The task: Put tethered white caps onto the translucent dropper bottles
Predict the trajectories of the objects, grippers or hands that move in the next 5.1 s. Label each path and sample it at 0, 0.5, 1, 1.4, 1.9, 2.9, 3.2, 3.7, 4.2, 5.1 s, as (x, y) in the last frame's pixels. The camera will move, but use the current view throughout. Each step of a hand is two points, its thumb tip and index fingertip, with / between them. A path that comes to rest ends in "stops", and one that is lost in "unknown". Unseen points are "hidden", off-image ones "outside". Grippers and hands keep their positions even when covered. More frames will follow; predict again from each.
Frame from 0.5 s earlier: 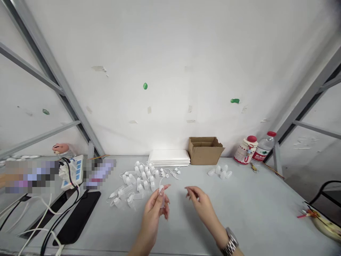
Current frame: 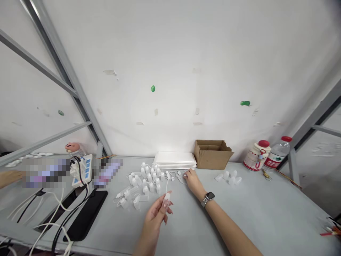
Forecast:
translucent dropper bottle: (166, 201) (172, 204) (180, 212) (183, 213) (183, 213) (175, 209) (175, 211) (172, 210) (171, 209) (175, 207)
small white cap: (185, 176) (189, 187) (188, 203) (189, 204) (190, 207) (182, 211) (182, 211) (183, 211) (176, 209) (181, 207)
left hand: (169, 199)/(171, 193) (170, 202)/(171, 195) (180, 213)/(182, 192) (182, 208)/(175, 183) (188, 213)/(191, 194) (171, 204)/(177, 205) (173, 206)/(179, 206) (176, 200)/(182, 200) (163, 183)/(161, 175) (170, 189)/(174, 190)
right hand: (185, 175)/(182, 176) (189, 189)/(185, 185) (189, 205)/(186, 201) (188, 206)/(186, 203) (191, 208)/(189, 207) (180, 212)/(179, 209) (179, 215)/(179, 212) (185, 211)/(186, 217) (181, 211)/(175, 211) (184, 208)/(180, 209)

